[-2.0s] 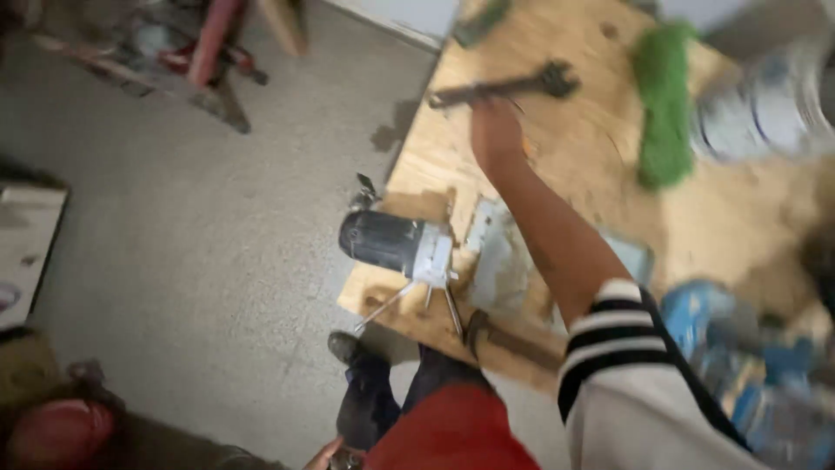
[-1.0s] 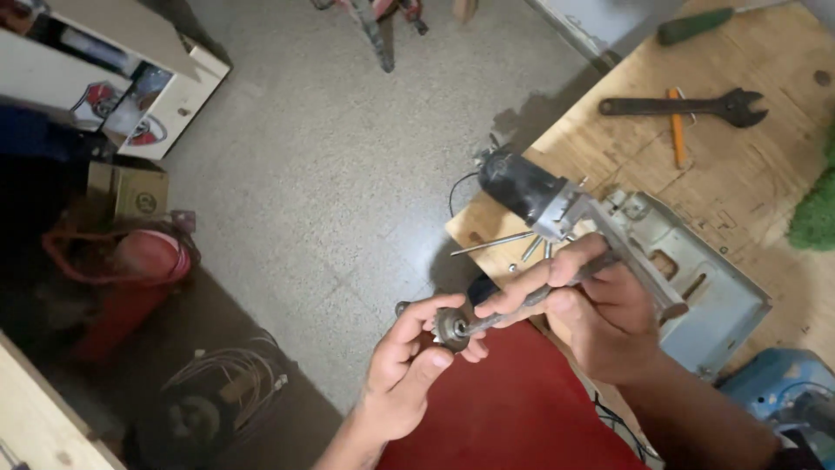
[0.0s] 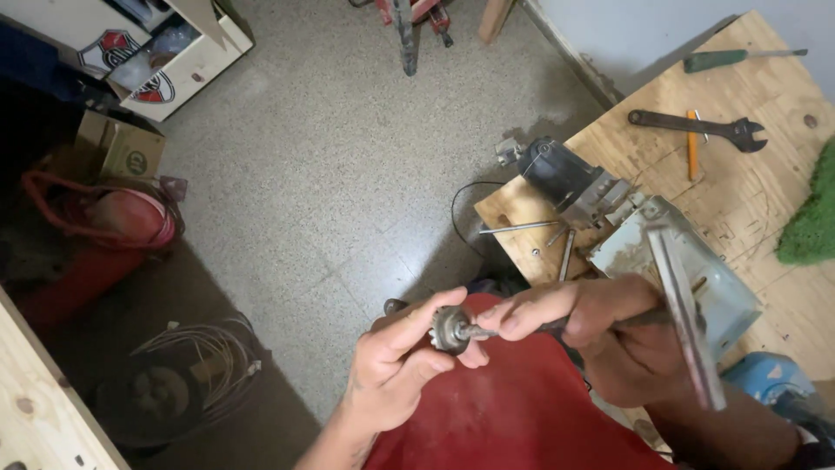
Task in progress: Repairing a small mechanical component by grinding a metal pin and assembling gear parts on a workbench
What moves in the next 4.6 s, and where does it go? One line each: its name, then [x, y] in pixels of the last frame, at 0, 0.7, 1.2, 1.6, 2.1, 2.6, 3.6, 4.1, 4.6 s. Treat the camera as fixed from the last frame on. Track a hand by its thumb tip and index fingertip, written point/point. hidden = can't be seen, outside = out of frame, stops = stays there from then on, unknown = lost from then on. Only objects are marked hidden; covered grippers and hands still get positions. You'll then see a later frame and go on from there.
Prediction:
small metal bevel gear: [450, 329] [353, 350] [323, 411] [353, 429] [354, 397] [368, 380] [393, 375] [388, 371] [389, 351]
T-handle tap wrench: [607, 322] [419, 368] [417, 420] [455, 420] [445, 405] [435, 395] [449, 388] [457, 377] [471, 364]
left hand: [452, 357]/[460, 293] [327, 362]/[380, 329] [290, 431]/[359, 390] [327, 438]/[376, 424] [337, 389]/[371, 394] [358, 355]/[387, 380] [385, 346]/[408, 377] [375, 345]/[399, 373] [376, 329]/[399, 353]
right hand: [605, 330]/[573, 338] [439, 450]/[407, 360] [418, 414]/[392, 418] [458, 429]/[419, 418] [506, 427]/[423, 410] [465, 424]/[421, 403] [457, 425]/[453, 407] [459, 382]/[444, 403] [470, 370]/[460, 390]

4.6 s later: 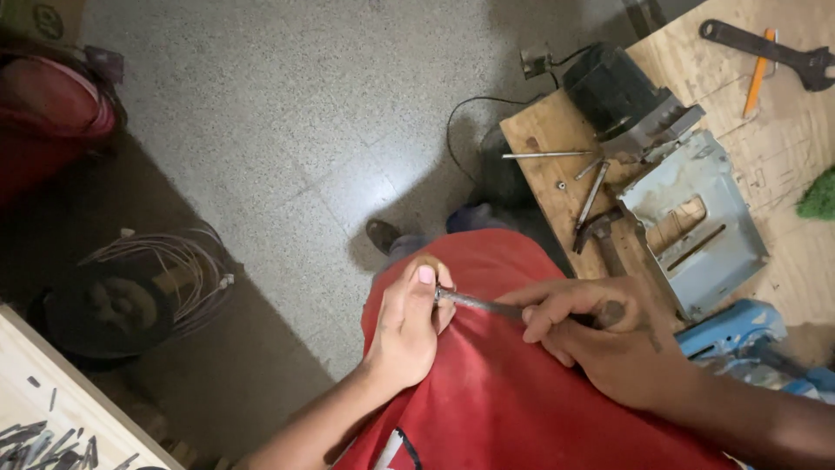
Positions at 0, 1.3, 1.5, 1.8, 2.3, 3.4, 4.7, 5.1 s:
small metal bevel gear: [436, 292] [446, 323] [447, 323] [447, 322] [444, 316] [442, 307] hidden [694, 145]
T-handle tap wrench: [541, 315] [525, 350] [519, 344] [511, 342] [515, 341] [544, 340] [830, 136] [781, 132]
left hand: [424, 266]/[445, 295] [440, 294]/[452, 334] [441, 294]/[452, 331] [443, 292]/[455, 328] [440, 281]/[458, 321] [438, 273]/[456, 311] unknown
right hand: [538, 321]/[529, 345] [536, 369]/[476, 334] [546, 376]/[486, 340] [566, 389]/[495, 343] [544, 395]/[496, 347] [532, 342]/[495, 323] [787, 143]/[802, 130] [757, 133]/[772, 122]

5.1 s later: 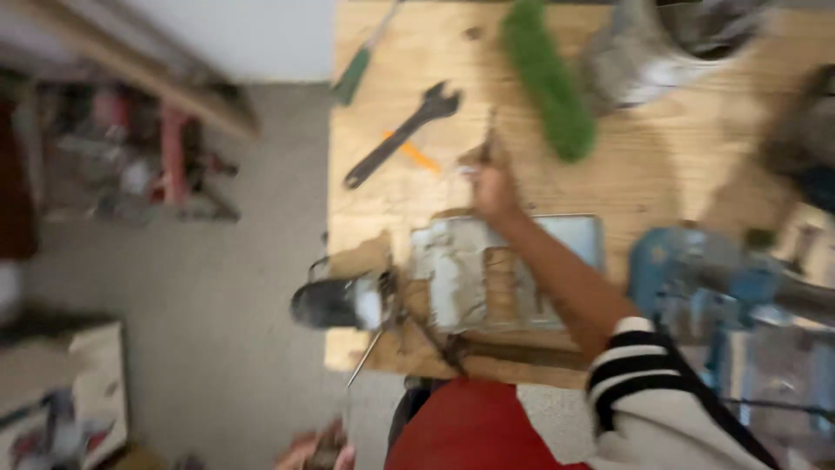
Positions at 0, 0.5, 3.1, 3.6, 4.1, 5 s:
small metal bevel gear: [326, 450] [289, 444] hidden hidden [409, 388] [370, 453]
left hand: [350, 435]/[338, 441] [325, 446]/[268, 454] unknown
right hand: [468, 175]/[469, 153] [470, 186]/[467, 161] [486, 170]/[483, 146] [712, 37]/[724, 36] [640, 124]/[629, 131] [440, 406]/[443, 400]

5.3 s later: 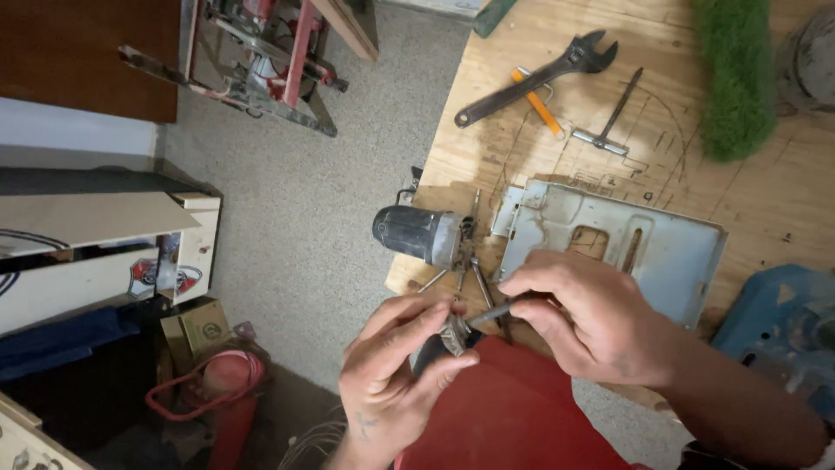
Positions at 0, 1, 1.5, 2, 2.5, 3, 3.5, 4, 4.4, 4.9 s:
small metal bevel gear: [454, 334] outside outside outside outside outside outside outside outside outside
metal bolt: [491, 315] outside outside outside outside outside outside outside outside outside
left hand: [476, 360]/[446, 308] outside/[259, 455] outside outside outside outside outside outside outside outside
right hand: [519, 300]/[507, 291] [395, 393]/[361, 395] outside outside outside outside outside outside outside outside

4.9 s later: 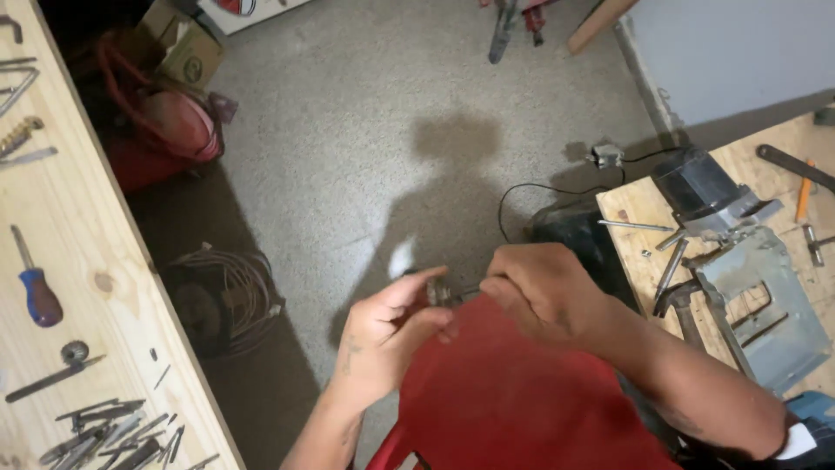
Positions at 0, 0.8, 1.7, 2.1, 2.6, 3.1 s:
small metal bevel gear: [440, 292] [423, 281] [436, 311] [460, 326] [439, 316] [430, 311]
metal bolt: [470, 291] hidden [471, 292] [509, 282] [483, 293] [475, 296]
left hand: [446, 314]/[449, 273] [415, 308]/[422, 256] [447, 321]/[435, 286] [464, 343]/[461, 299] [457, 335]/[445, 291] [437, 320]/[434, 292]
right hand: [488, 282]/[501, 292] [470, 258]/[501, 295] [499, 277]/[473, 267] [526, 278]/[502, 273] [505, 277]/[522, 317] [501, 275]/[524, 326]

